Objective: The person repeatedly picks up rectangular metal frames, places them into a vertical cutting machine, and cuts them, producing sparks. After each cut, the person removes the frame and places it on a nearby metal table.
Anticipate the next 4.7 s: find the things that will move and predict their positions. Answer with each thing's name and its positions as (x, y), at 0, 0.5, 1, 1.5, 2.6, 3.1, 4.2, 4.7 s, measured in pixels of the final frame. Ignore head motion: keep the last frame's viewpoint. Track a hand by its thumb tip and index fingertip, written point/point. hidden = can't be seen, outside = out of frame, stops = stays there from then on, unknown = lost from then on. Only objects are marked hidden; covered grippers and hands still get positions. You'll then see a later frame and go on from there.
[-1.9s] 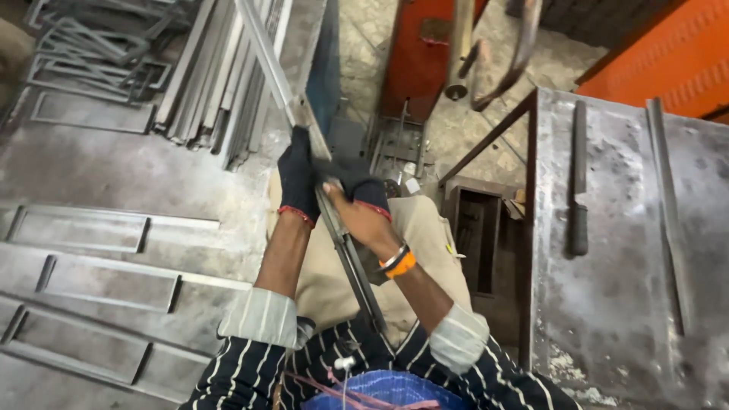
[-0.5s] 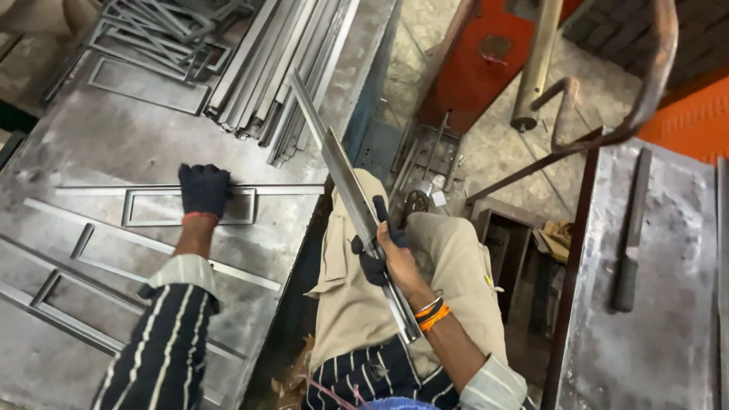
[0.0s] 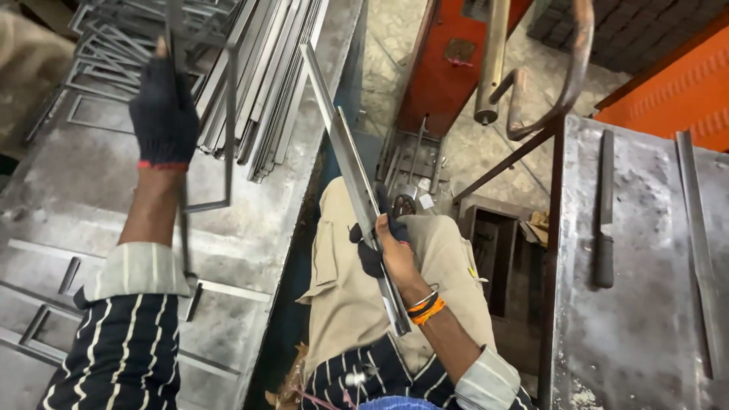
flat metal jig plate with rod: (358, 171) (375, 180) (434, 169) (527, 205) (541, 173) (536, 141) (521, 188) (510, 235)
rectangular metal frame with long rail: (203, 131) (360, 153) (454, 185) (626, 237) (645, 155) (611, 111) (595, 182) (568, 262)
long metal angle strip: (352, 190) (373, 190) (438, 198) (549, 238) (581, 187) (570, 152) (555, 201) (536, 261)
left hand: (182, 77)/(171, 42) (313, 95)/(310, 67) (380, 111)/(384, 112) (478, 193)/(470, 142) (489, 142)/(496, 126) (496, 111)/(499, 103) (482, 163)/(486, 158) (460, 223)/(464, 226)
right hand: (384, 214)/(356, 239) (396, 239)/(383, 248) (442, 239)/(429, 226) (519, 284)/(486, 284) (536, 225)/(523, 199) (535, 183)/(508, 192) (516, 240)/(498, 225) (498, 310)/(485, 284)

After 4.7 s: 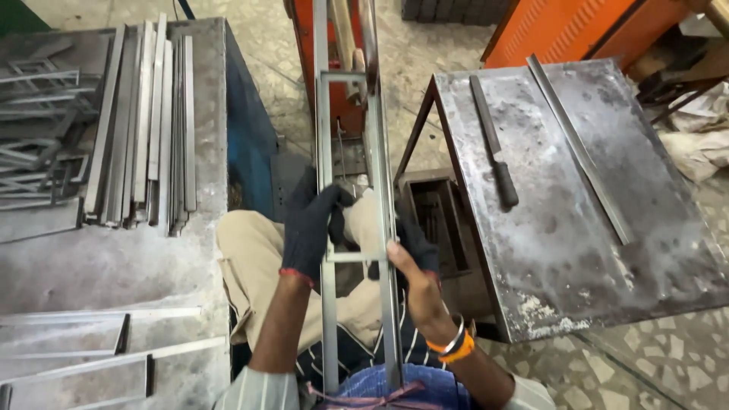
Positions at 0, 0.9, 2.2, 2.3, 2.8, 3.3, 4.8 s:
flat metal jig plate with rod: (382, 182) (230, 177) (234, 208) (248, 209) (265, 211) (264, 216) (279, 129)
rectangular metal frame with long rail: (351, 167) (175, 193) outside hidden hidden hidden hidden
long metal angle strip: (379, 188) (230, 193) outside hidden hidden hidden hidden
long metal angle strip: hidden hidden hidden hidden hidden (193, 169) (274, 152)
left hand: (332, 187)/(339, 189) (202, 212)/(205, 209) (180, 226)/(172, 225) (192, 209)/(183, 196) (209, 207)/(190, 204) (233, 251)/(187, 248) (251, 177)/(271, 185)
right hand: (394, 247)/(382, 232) (254, 219)/(265, 215) (250, 233)/(238, 234) (263, 234)/(252, 237) (277, 232)/(270, 238) (275, 237)/(266, 244) (293, 174)/(292, 172)

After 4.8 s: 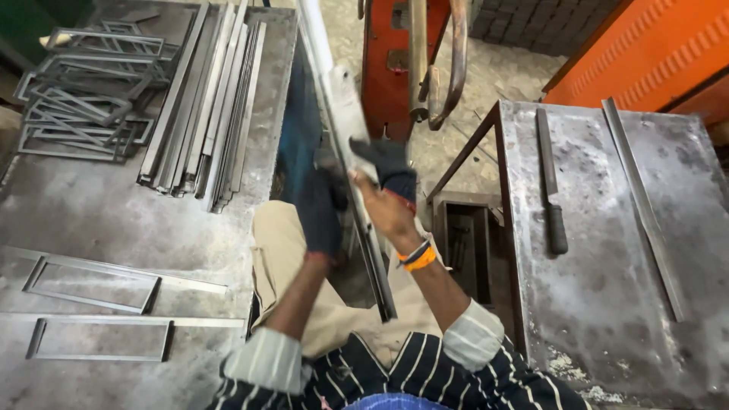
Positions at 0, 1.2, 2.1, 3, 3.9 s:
flat metal jig plate with rod: (353, 131) (294, 190) (321, 190) (340, 167) (378, 149)
rectangular metal frame with long rail: (91, 285) (91, 285) (168, 246) (259, 145) (358, 142)
long metal angle strip: (345, 154) (295, 205) (324, 211) (339, 185) (374, 160)
left hand: (321, 175)/(336, 186) (244, 188)/(258, 205) (197, 233)/(193, 224) (237, 109)/(240, 92) (324, 98)/(328, 97)
right hand: (358, 178)/(355, 174) (331, 215)/(304, 244) (352, 213)/(322, 240) (367, 208)/(337, 230) (391, 202)/(372, 228)

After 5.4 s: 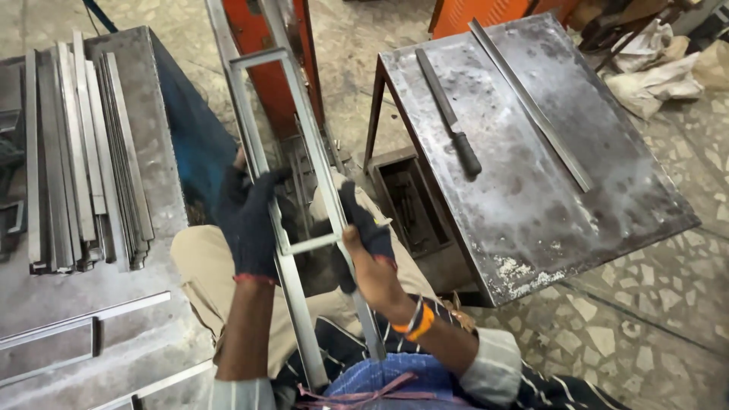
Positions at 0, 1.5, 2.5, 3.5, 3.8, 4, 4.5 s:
flat metal jig plate with rod: (327, 165) (325, 108) (314, 52) (324, 146) (335, 175) (336, 180) (304, 153)
rectangular metal frame with long rail: (285, 151) (286, 83) (275, 31) (288, 134) (297, 162) (299, 165) (261, 141)
long metal angle strip: (320, 171) (320, 110) (306, 60) (319, 156) (328, 180) (329, 184) (290, 158)
left hand: (269, 175)/(250, 148) (267, 95)/(268, 78) (263, 37)/(246, 8) (277, 149)/(280, 142) (281, 179)/(261, 148) (279, 185)/(268, 157) (247, 162)/(223, 136)
right hand: (344, 228)/(344, 194) (342, 157)/(331, 187) (330, 87)/(326, 110) (341, 196)/(333, 205) (351, 232)/(335, 233) (357, 243)/(343, 237) (319, 209)/(308, 188)

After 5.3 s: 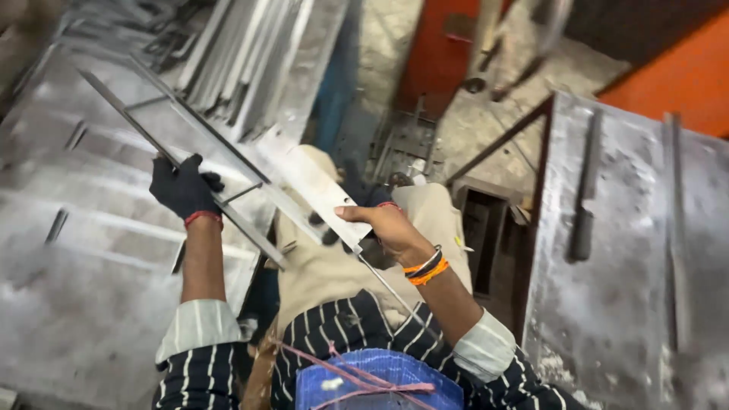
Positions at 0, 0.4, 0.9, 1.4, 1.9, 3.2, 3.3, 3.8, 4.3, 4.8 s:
flat metal jig plate with rod: (313, 188) (297, 184) (312, 164) (352, 173) (343, 173) (376, 137) (376, 117) (409, 87) (329, 135) (323, 147)
rectangular metal frame with long rail: (194, 150) (79, 275) (97, 297) stops
long metal angle strip: (226, 148) (103, 255) (108, 277) stops
long metal angle strip: hidden hidden hidden hidden hidden (349, 71) (355, 62) (397, 105) (322, 139) (318, 163)
left hand: (195, 154)/(183, 156) (83, 294)/(69, 292) (192, 208)/(183, 208) (292, 137)/(283, 119) (292, 165)/(283, 157) (350, 136)/(357, 157) (368, 151)/(360, 160) (365, 156)/(378, 173) (312, 115)/(333, 128) (270, 125)/(290, 156)
right hand: (340, 213)/(333, 218) (312, 206)/(302, 211) (325, 196)/(314, 196) (353, 199)/(344, 200) (348, 201)/(343, 210) (375, 169)/(383, 165) (380, 158)/(394, 154) (403, 125)/(412, 166) (361, 177)/(359, 159) (358, 184)/(334, 214)

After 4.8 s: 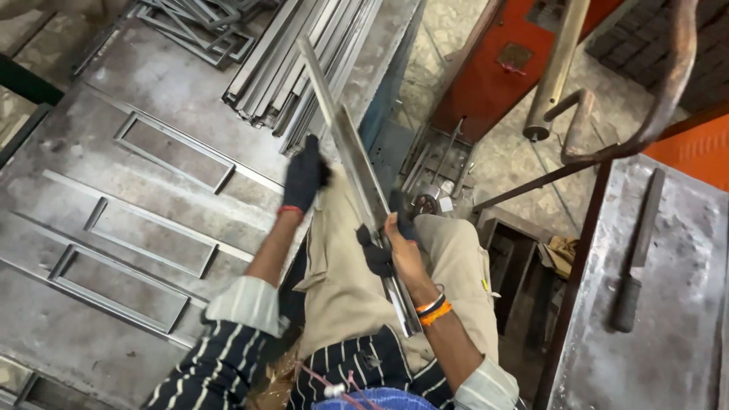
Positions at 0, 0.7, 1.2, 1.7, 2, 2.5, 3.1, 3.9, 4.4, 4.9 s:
flat metal jig plate with rod: (362, 171) (385, 181) (402, 174) (415, 166) (468, 173) (517, 186) (590, 209) (549, 231) (546, 234) (584, 184)
rectangular metal frame with long rail: (174, 153) (228, 184) (246, 137) (392, 118) (454, 167) (521, 187) (622, 205) (585, 218) (587, 214) (631, 168)
long metal angle strip: (354, 186) (381, 197) (395, 190) (407, 181) (458, 196) (501, 200) (575, 217) (542, 234) (538, 237) (571, 192)
left hand: (311, 139)/(325, 170) (251, 175)/(251, 171) (230, 119)/(233, 114) (361, 78)/(365, 61) (409, 119)/(416, 92) (468, 169)/(465, 124) (551, 176)/(556, 131) (520, 204)/(519, 149) (528, 202)/(532, 181) (542, 186)/(554, 167)
right hand: (393, 214)/(363, 239) (411, 218)/(383, 238) (423, 217)/(394, 237) (425, 235)/(389, 250) (470, 245)/(475, 216) (498, 266)/(475, 254) (559, 278)/(522, 277) (529, 312)/(494, 300) (524, 303)/(497, 290) (554, 243)/(517, 241)

